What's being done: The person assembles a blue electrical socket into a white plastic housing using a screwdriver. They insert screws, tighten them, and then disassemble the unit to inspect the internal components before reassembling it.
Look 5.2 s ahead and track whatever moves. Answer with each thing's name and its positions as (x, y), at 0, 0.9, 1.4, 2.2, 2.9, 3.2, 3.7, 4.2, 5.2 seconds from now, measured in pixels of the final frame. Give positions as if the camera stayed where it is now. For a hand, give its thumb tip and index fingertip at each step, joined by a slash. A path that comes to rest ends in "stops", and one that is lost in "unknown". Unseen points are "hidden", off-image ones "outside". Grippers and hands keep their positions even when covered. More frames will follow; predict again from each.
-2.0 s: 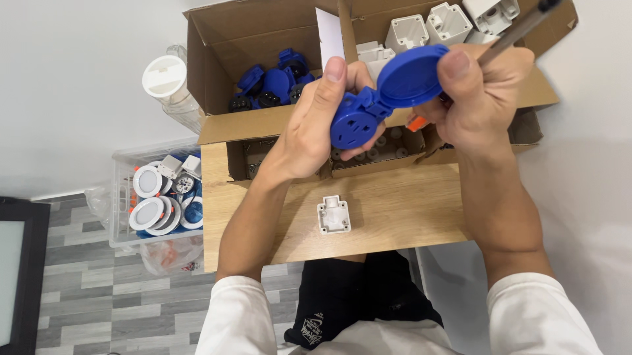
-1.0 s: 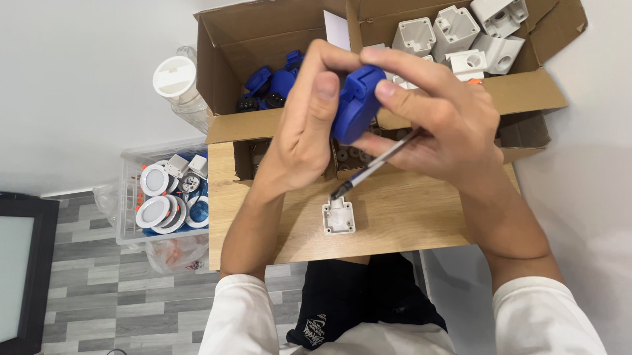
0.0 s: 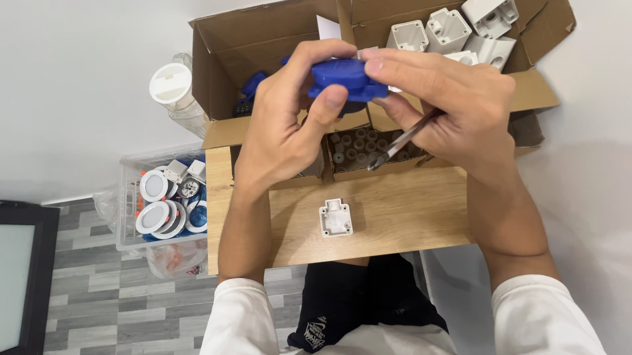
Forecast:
blue socket with flip lid: (346, 83) (346, 81) (337, 81) (267, 66) (276, 80) hidden hidden hidden hidden
orange-handled screwdriver: (427, 120) (434, 115) (425, 111) (352, 202) (367, 174) (433, 141) (471, 157) (467, 158) (473, 137)
empty white plastic housing: (336, 218) (336, 218) (336, 218) (331, 222) (318, 175) (366, 112) (392, 118) (401, 107) (382, 107)
left hand: (338, 87)/(349, 57) (342, 100)/(335, 37) (345, 106)/(331, 66) (288, 82)/(262, 47) (302, 61)/(284, 50) (334, 114)/(352, 59) (336, 131)/(358, 60) (345, 134)/(339, 79) (350, 173)/(334, 76)
right hand: (377, 83)/(372, 71) (379, 87)/(385, 77) (378, 76)/(389, 58) (333, 249)/(326, 206) (344, 199)/(311, 149) (377, 145)/(397, 86) (381, 151)/(405, 83) (374, 157)/(402, 74) (389, 152)/(413, 53)

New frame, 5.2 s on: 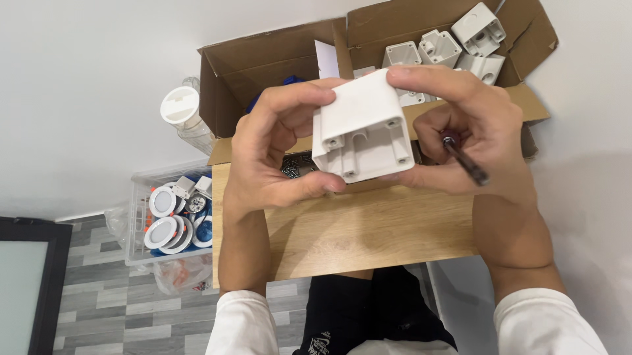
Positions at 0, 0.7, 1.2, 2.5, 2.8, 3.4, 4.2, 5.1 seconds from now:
orange-handled screwdriver: (458, 152) (442, 146) (452, 151) (441, 177) (442, 180) (421, 179) hidden (422, 83)
empty white plastic housing: (362, 128) (362, 126) (368, 125) (349, 151) (351, 150) (332, 135) (397, 28) (389, 65)
left hand: (343, 186)/(325, 100) (359, 203)/(327, 101) (363, 185)/(335, 101) (330, 172)/(308, 106) (331, 171)/(314, 112) (339, 176)/(328, 85) (327, 114)/(294, 63) (320, 117)/(307, 94)
right hand: (382, 166)/(398, 77) (384, 159)/(379, 83) (384, 164)/(399, 93) (373, 160)/(385, 121) (374, 158)/(383, 132) (379, 146)/(365, 161) (438, 44)/(426, 49) (400, 80)/(387, 72)

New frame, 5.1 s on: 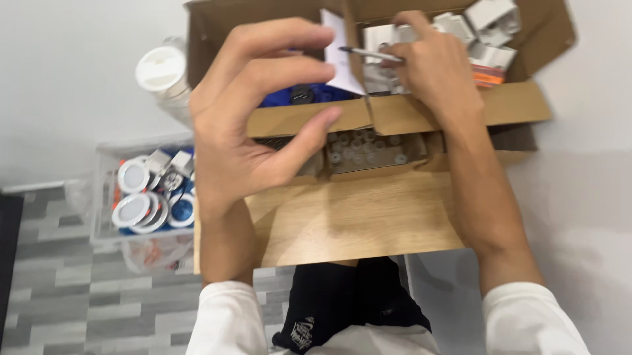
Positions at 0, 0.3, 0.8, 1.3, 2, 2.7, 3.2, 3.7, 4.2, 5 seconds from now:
orange-handled screwdriver: (425, 65) (559, 71) (476, 269) (468, 266) (490, 261) (341, 210) stops
white housing with blue socket fitted: hidden hidden (315, 131) (325, 123) (306, 135) (334, 252) (328, 248) (327, 252) (328, 253) (326, 258)
small white threaded plug: hidden hidden hidden hidden hidden (329, 245) (325, 244) (324, 249) (322, 251) (321, 255)
right hand: (402, 60)/(388, 50) (542, 76)/(539, 70) (449, 265)/(420, 243) (452, 258)/(435, 247) (469, 248)/(456, 246) (362, 259)/(366, 225) (339, 256)/(338, 226) (339, 262)/(337, 231) (338, 261)/(337, 232) (335, 266)/(334, 238)

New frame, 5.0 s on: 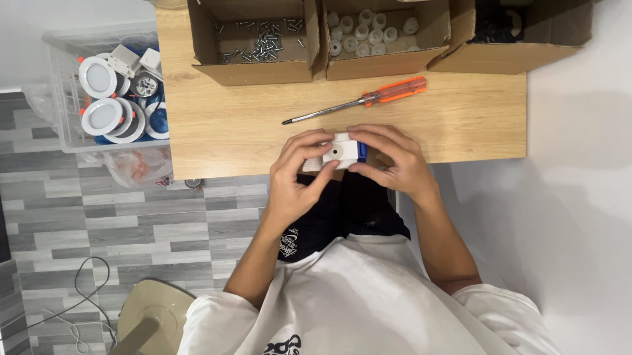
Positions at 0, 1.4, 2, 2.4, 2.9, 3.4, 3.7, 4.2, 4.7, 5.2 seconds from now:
small white threaded plug: (335, 151) (339, 153) (341, 152) (345, 144) (342, 153) (339, 157) (339, 154) (339, 126) (339, 89) hidden
left hand: (338, 161)/(333, 146) (343, 163)/(341, 144) (344, 160)/(343, 138) (348, 156)/(336, 132) (346, 161)/(339, 148) (342, 166)/(339, 142) (345, 165)/(333, 160) (346, 155)/(363, 151) (355, 105)/(339, 86) (362, 56)/(351, 51)
right hand: (347, 167)/(351, 134) (343, 166)/(354, 136) (345, 165)/(359, 134) (348, 157)/(364, 128) (346, 164)/(359, 134) stops

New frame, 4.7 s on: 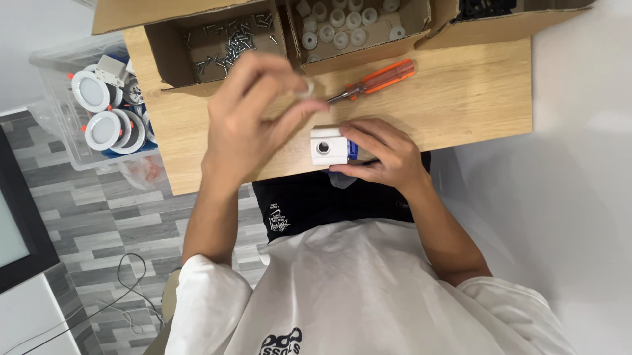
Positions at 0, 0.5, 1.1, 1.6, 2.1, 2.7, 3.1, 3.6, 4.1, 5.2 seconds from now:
orange-handled screwdriver: (346, 94) (346, 94) (345, 94) (386, 103) (444, 159) (436, 156) (438, 154) (437, 155) (434, 162) (433, 157)
white housing with blue socket fitted: (334, 147) (333, 147) (334, 148) (323, 146) stops
left hand: (326, 104)/(305, 87) (329, 45)/(315, 43) (364, 173)/(345, 141) (350, 156)/(338, 136) (342, 154)/(332, 138) stops
right hand: (328, 165)/(343, 131) (331, 169)/(341, 129) (372, 96)/(381, 72) (427, 107)/(432, 93) (505, 151)/(504, 146) (496, 148)/(494, 143) (500, 146)/(492, 141) (506, 147)/(489, 144) (477, 160)/(468, 150) (470, 167)/(479, 157)

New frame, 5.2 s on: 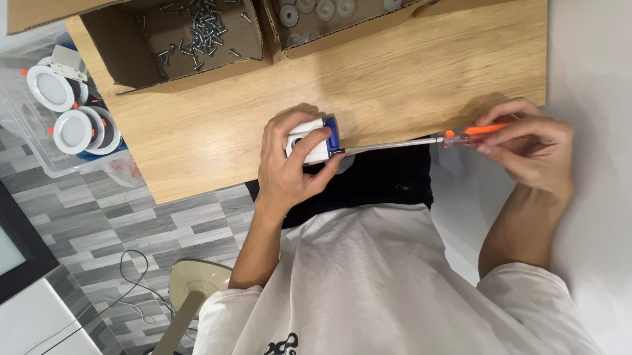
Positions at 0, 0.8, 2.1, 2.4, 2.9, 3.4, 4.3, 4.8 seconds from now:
right hand: (478, 148)/(489, 137) (471, 154)/(488, 120) (474, 150)/(491, 129) (483, 139)/(473, 129) (469, 160)/(479, 126) (478, 150)/(484, 140) (474, 153)/(478, 129) (477, 156)/(491, 138)

